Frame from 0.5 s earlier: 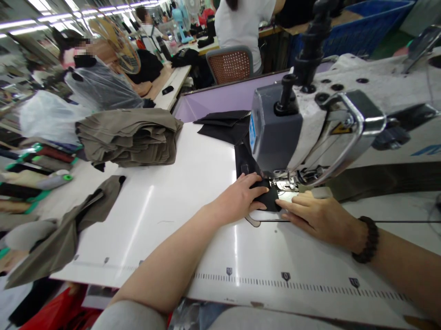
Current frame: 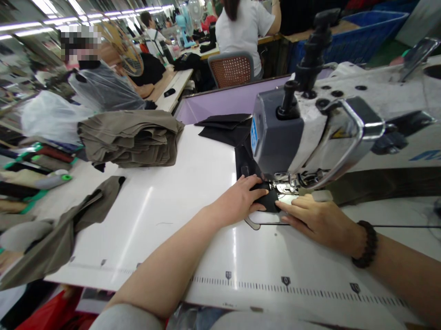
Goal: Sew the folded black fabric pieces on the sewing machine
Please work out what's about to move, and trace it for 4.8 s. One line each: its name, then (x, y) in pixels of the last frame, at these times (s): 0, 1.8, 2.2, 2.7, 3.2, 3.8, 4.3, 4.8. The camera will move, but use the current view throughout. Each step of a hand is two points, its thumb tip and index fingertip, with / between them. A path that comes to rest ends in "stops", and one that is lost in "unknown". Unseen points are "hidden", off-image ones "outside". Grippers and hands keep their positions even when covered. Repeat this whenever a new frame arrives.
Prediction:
folded black fabric piece: (254, 172) (249, 160) (232, 192) (237, 208) (237, 198) (233, 180) (231, 180) (214, 173)
left hand: (264, 207)/(267, 192) (265, 190)/(269, 189) (273, 221)/(264, 210) (274, 231)/(274, 225) (269, 219)/(273, 211) (266, 196)/(267, 194) (263, 195)/(266, 192) (214, 177)/(224, 159)
right hand: (284, 216)/(278, 206) (280, 208)/(275, 199) (285, 214)/(278, 205) (285, 236)/(281, 228) (282, 226)/(280, 217) (281, 213)/(276, 201) stops

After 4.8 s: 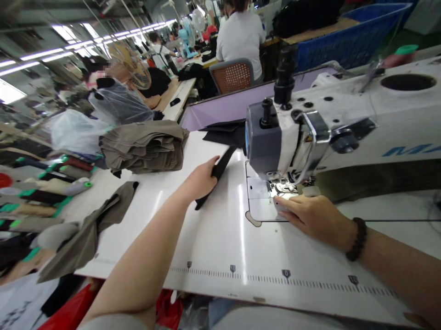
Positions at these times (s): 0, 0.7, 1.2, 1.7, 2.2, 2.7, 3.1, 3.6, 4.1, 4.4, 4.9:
folded black fabric piece: (217, 174) (257, 198) (257, 183) (255, 180) (255, 180) (254, 178) (250, 168) (246, 162) (246, 162) (238, 202) (238, 203)
left hand: (217, 178)/(226, 161) (270, 233)/(273, 216) (270, 209)/(272, 197) (270, 206)/(271, 194) (268, 208)/(270, 200) (267, 205)/(270, 201) (268, 195)/(268, 192) (265, 188)/(265, 189) (263, 187)/(264, 187) (274, 223)/(265, 213) (271, 224)/(273, 220)
right hand: (283, 210)/(277, 201) (285, 220)/(278, 213) (284, 209)/(277, 201) (283, 205)/(275, 195) (283, 212)/(277, 203) (283, 214)/(279, 207) (281, 206)/(277, 197) (282, 205)/(278, 198) (282, 206)/(277, 198) (284, 209)/(278, 199) (283, 228)/(281, 222)

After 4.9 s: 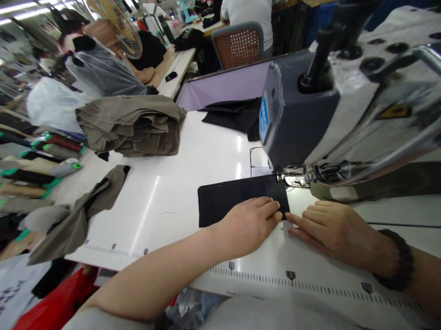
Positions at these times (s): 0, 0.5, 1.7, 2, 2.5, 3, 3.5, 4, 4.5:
folded black fabric piece: (240, 197) (237, 182) (219, 177) (216, 182) (230, 135) stops
black fabric piece with olive reverse: hidden hidden (379, 182) (367, 184) (392, 179) (402, 300) (275, 271) (270, 226) (259, 223)
left hand: (278, 224)/(279, 218) (273, 205)/(277, 197) (239, 195)/(248, 189) (225, 195)/(237, 187) (242, 221)/(258, 202) (337, 295)/(368, 272) (226, 273)/(245, 268) (223, 228)/(228, 231) (218, 232)/(229, 221)
right hand: (292, 229)/(288, 220) (291, 210)/(285, 201) (344, 178)/(358, 177) (358, 184)/(357, 185) (385, 173)/(382, 176) unknown

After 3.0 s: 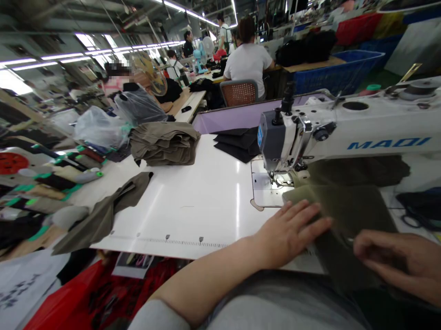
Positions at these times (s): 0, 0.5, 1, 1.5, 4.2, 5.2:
black fabric piece with olive reverse: (341, 234) (271, 237) (266, 208) (259, 207) stops
left hand: (310, 243)/(324, 223) (236, 239)/(250, 236) (233, 210)/(237, 214) (229, 214)/(237, 207) (229, 210)/(233, 205) (259, 222)/(242, 194)

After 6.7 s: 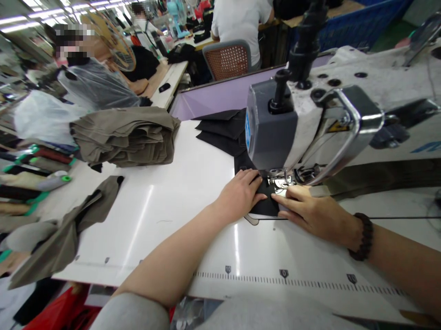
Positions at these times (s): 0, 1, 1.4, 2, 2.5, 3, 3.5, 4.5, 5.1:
black fabric piece with olive reverse: (255, 181) (258, 179) (258, 179) (254, 179) (250, 170) (247, 162) (235, 171) (234, 199) (231, 183)
left hand: (268, 196)/(262, 180) (267, 192)/(262, 177) (267, 191)/(262, 177) (272, 212)/(270, 210) (268, 197)/(266, 197) (265, 186)/(267, 186) (269, 199)/(262, 197) (271, 220)/(266, 223) (266, 197)/(265, 198)
right hand: (281, 208)/(274, 197) (280, 205)/(273, 194) (280, 205)/(272, 194) (282, 221)/(278, 214) (279, 205)/(273, 195) (278, 202)/(272, 192) (281, 204)/(274, 196) (281, 224)/(282, 222) (279, 206)/(274, 197)

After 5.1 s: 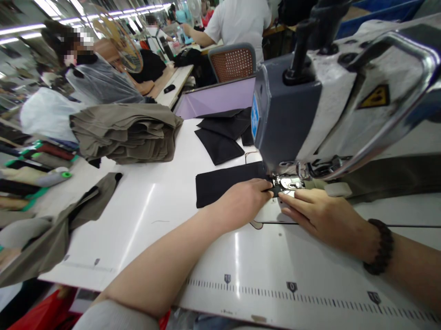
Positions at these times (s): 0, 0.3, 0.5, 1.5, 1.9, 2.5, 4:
black fabric piece with olive reverse: (233, 182) (231, 177) (230, 176) (230, 221) (258, 222) (262, 188) (258, 177)
left hand: (271, 199)/(270, 200) (269, 191)/(271, 192) (268, 187)/(271, 186) (215, 207)/(216, 163) (263, 242)/(266, 218) (276, 205)/(271, 183) (274, 208)/(273, 206)
right hand: (286, 209)/(280, 199) (284, 208)/(279, 197) (284, 207)/(280, 197) (293, 209)/(286, 203) (292, 222)/(282, 212) (293, 217)/(282, 208) (289, 219)/(284, 214)

